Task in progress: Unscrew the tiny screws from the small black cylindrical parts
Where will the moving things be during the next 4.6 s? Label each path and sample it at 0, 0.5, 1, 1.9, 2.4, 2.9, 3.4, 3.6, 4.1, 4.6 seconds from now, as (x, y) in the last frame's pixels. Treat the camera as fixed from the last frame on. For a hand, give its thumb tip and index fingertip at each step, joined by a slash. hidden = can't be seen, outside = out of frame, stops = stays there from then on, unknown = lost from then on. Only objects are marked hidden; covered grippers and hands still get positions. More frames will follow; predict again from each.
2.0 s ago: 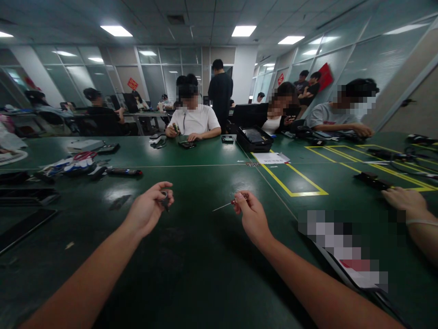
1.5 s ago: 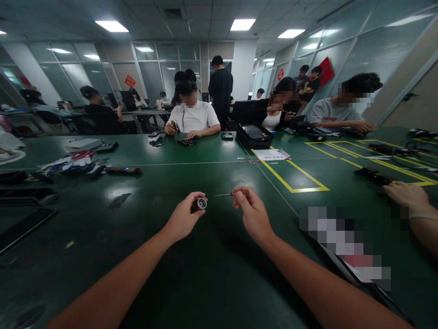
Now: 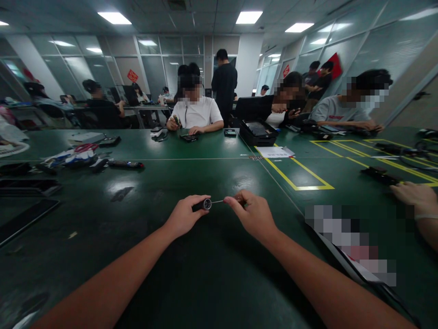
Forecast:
right hand: (226, 198)/(232, 207) (230, 197)/(223, 201) (232, 196)/(226, 194) (230, 198)/(230, 199) (237, 190)/(235, 192) (240, 186)/(236, 190) (231, 191)/(239, 207) (230, 195)/(231, 200) (235, 193)/(227, 190) (228, 196)/(222, 200)

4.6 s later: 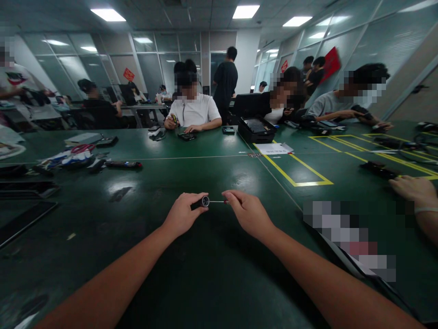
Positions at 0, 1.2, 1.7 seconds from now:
small red-handled screwdriver: (226, 202) (227, 197) (234, 192)
right hand: (227, 194)/(221, 198) (233, 192)/(231, 190) (242, 181)/(239, 187)

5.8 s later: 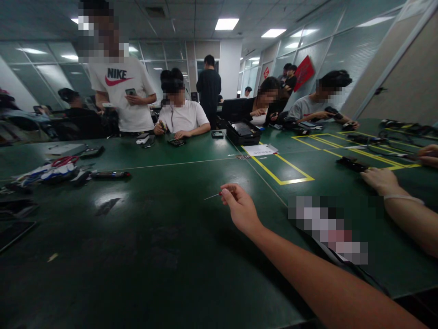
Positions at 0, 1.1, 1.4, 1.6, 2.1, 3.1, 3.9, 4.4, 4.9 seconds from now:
small red-handled screwdriver: (221, 194) (221, 193) (221, 193) (222, 193) (224, 204) (217, 202) stops
black cylindrical part with silver rim: hidden hidden hidden (120, 202) (194, 201) (195, 208) (194, 207) stops
right hand: (223, 190)/(220, 189) (222, 190)/(220, 189) (223, 190)/(220, 189) (224, 189)/(221, 189) (222, 191)/(224, 200) (216, 197)/(224, 206) (215, 201)/(211, 206) (218, 198)/(214, 196) (217, 203)/(213, 197)

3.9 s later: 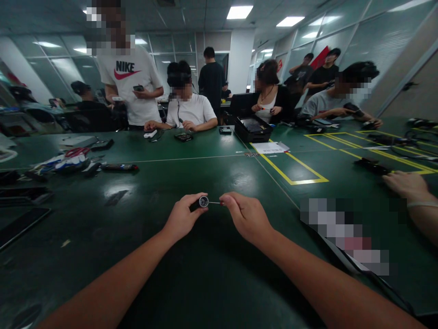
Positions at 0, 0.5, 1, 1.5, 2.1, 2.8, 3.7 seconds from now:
small red-handled screwdriver: (223, 203) (224, 202) (223, 201) (224, 200) (231, 194) (231, 193) (235, 189)
left hand: (204, 208)/(207, 195) (204, 208)/(207, 194) (203, 208)/(207, 194) (203, 208)/(207, 194) (206, 208)/(210, 195) (208, 210)/(211, 195) (215, 209)/(215, 207)
right hand: (224, 198)/(218, 202) (227, 196)/(222, 193) (225, 200)/(221, 194) (225, 198)/(223, 196) (238, 185)/(234, 189) (235, 189)/(232, 191) (242, 185)/(238, 186)

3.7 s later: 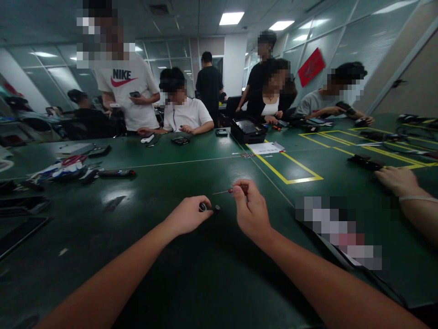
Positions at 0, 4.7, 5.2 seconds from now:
small red-handled screwdriver: (230, 191) (220, 199) (221, 198)
right hand: (236, 187)/(232, 188) (224, 194)/(221, 194) (225, 194)/(221, 194)

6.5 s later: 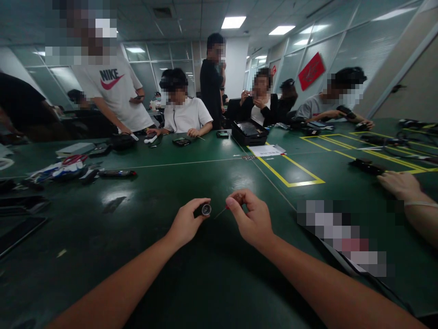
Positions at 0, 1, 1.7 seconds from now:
right hand: (228, 198)/(228, 203) (220, 199)/(235, 214) (224, 197)/(220, 203)

